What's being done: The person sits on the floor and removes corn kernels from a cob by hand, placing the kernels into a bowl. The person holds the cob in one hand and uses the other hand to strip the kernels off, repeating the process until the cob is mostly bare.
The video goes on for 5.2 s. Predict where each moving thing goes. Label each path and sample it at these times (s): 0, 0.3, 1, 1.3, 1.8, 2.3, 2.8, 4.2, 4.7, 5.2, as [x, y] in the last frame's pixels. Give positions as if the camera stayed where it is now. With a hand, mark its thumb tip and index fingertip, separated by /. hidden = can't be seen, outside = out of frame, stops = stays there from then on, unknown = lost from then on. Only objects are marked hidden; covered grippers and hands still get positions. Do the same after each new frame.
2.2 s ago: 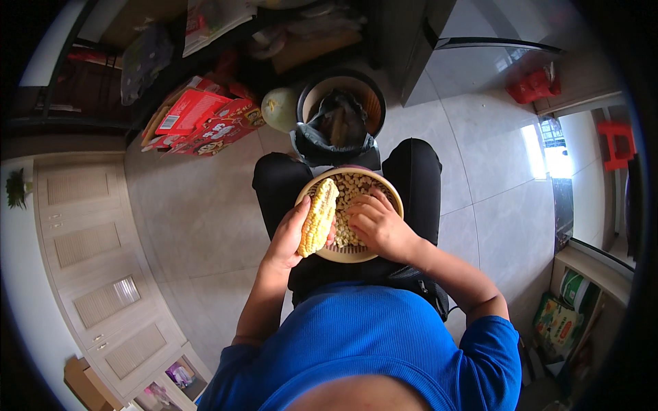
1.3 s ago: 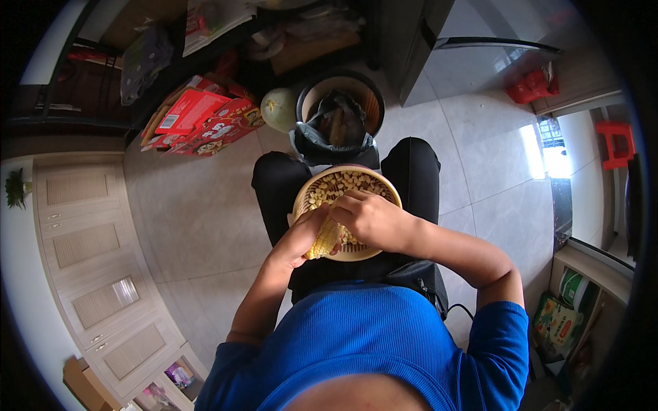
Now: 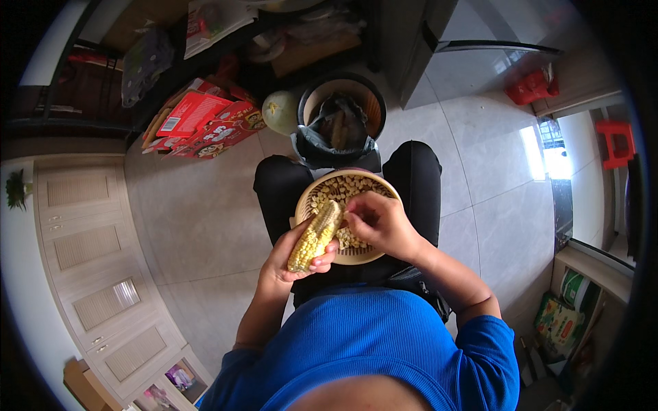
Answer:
yellow corn cob: [316, 235] [305, 234] [311, 232] [328, 200] [321, 202] stops
left hand: [307, 214]/[334, 224] [295, 215]/[320, 218] [307, 202]/[335, 213] [311, 190]/[318, 184] [310, 189]/[314, 179] [309, 188]/[309, 181] [310, 189]/[308, 178] [310, 192]/[310, 181] [312, 191]/[315, 182] [307, 192]/[315, 186]
right hand: [351, 217]/[353, 209] [363, 220]/[363, 211] [343, 218]/[327, 200] [353, 222]/[352, 207] [351, 226]/[350, 211] [345, 226]/[344, 213] [341, 222]/[342, 215] [344, 225]/[343, 216] [353, 218]/[343, 217] [332, 228]/[338, 217]

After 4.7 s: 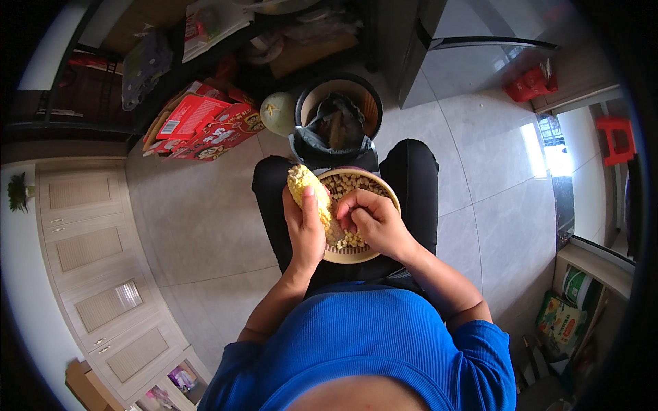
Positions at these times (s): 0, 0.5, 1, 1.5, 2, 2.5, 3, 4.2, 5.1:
left hand: [307, 189]/[311, 181] [302, 190]/[310, 185] [302, 192]/[307, 184] [304, 193]/[306, 182] [300, 188]/[307, 180] [300, 187]/[295, 175] [303, 185]/[298, 174] [288, 188]/[304, 178] [296, 194]/[307, 180]
right hand: [348, 215]/[338, 214] [328, 226]/[333, 215] [331, 226]/[331, 215] [329, 225]/[333, 214] [334, 223]/[331, 211] [330, 221]/[333, 210] [333, 218]/[334, 208] [342, 222]/[336, 212] [330, 214]/[333, 202]

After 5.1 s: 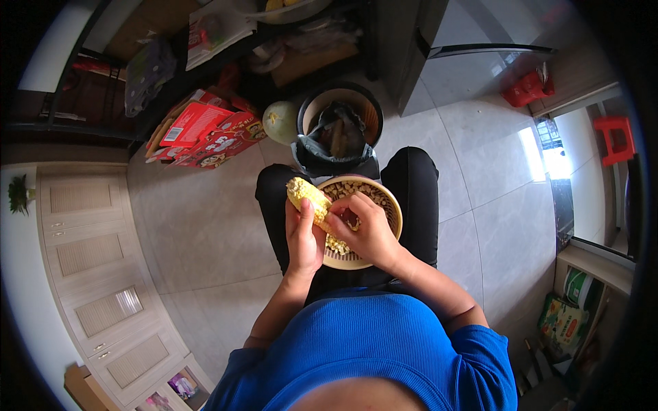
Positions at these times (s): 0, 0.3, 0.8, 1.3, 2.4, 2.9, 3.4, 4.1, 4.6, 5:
yellow corn cob: [314, 206] [315, 205] [316, 203] [319, 201] [317, 209] [312, 206] [309, 205] [306, 202] [296, 213] [304, 196]
left hand: [301, 201]/[311, 188] [301, 200]/[311, 186] [306, 200]/[313, 184] [305, 197]/[318, 184] [319, 205]/[316, 192] [296, 194]/[308, 185] [303, 190]/[304, 186] [299, 190]/[300, 182] [266, 192]/[292, 177] [277, 193]/[284, 179]
right hand: [334, 220]/[337, 209] [339, 214]/[341, 205] [330, 218]/[336, 205] [338, 213]/[341, 205] [332, 227]/[339, 214] [346, 223]/[346, 215] [341, 230]/[337, 220] [344, 220]/[343, 214] [357, 204]/[356, 197] [340, 154]/[335, 150]

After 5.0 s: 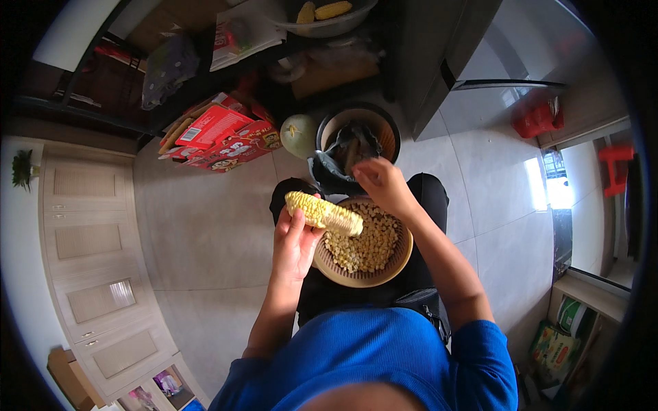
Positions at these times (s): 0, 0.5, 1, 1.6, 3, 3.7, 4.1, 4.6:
yellow corn cob: [324, 214] [346, 208] [342, 217] [352, 223] [356, 225] [353, 222] [358, 226] [360, 231]
left hand: [298, 209]/[305, 195] [324, 216]/[324, 203] [335, 233]/[334, 216] [358, 245]/[349, 217] [368, 248]/[352, 211] [367, 248]/[354, 210] [370, 254]/[365, 214] [372, 260]/[366, 218]
right hand: [360, 176]/[355, 171] [378, 196]/[370, 186] [388, 208]/[374, 196] [377, 207]/[368, 189] [369, 234]/[368, 226] [379, 223]/[374, 218] [376, 237]/[367, 229] [375, 240]/[368, 232]

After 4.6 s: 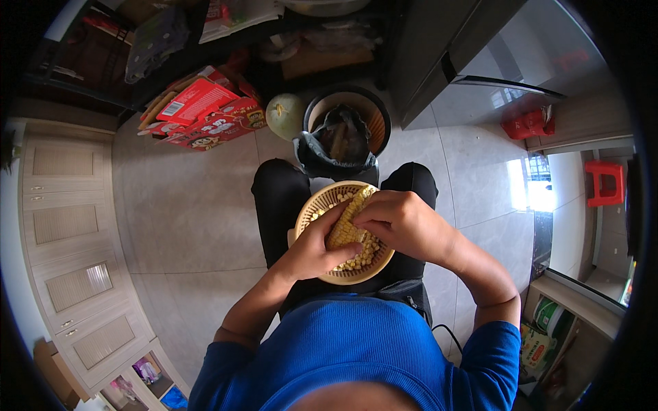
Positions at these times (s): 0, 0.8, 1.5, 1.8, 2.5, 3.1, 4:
yellow corn cob: [351, 218] [352, 228] [342, 204] [347, 206] [343, 203] [334, 205] [342, 209]
left hand: [361, 249]/[357, 205] [361, 251]/[366, 219] [355, 229]/[339, 180] [356, 230]/[341, 182] [357, 232]/[340, 185] [344, 230]/[331, 186] [352, 237]/[337, 191]
right hand: [368, 229]/[360, 220] [376, 229]/[367, 221] [366, 214]/[362, 207] [358, 220]/[355, 212] [365, 212]/[363, 205] [361, 227]/[359, 217] [353, 226]/[351, 217]

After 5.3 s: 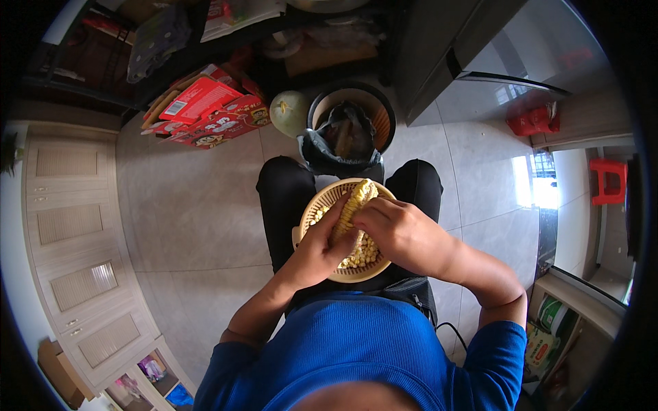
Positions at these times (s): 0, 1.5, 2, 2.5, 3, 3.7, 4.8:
left hand: [356, 235]/[351, 195] [350, 226]/[337, 182] [354, 229]/[341, 184] [357, 235]/[349, 191] [354, 231]/[341, 186] [355, 226]/[338, 184] [362, 240]/[356, 196]
right hand: [375, 235]/[365, 221] [372, 222]/[365, 212] [356, 226]/[356, 215] [362, 229]/[359, 216] [362, 231]/[356, 214] [357, 225]/[352, 213] [375, 233]/[361, 215]

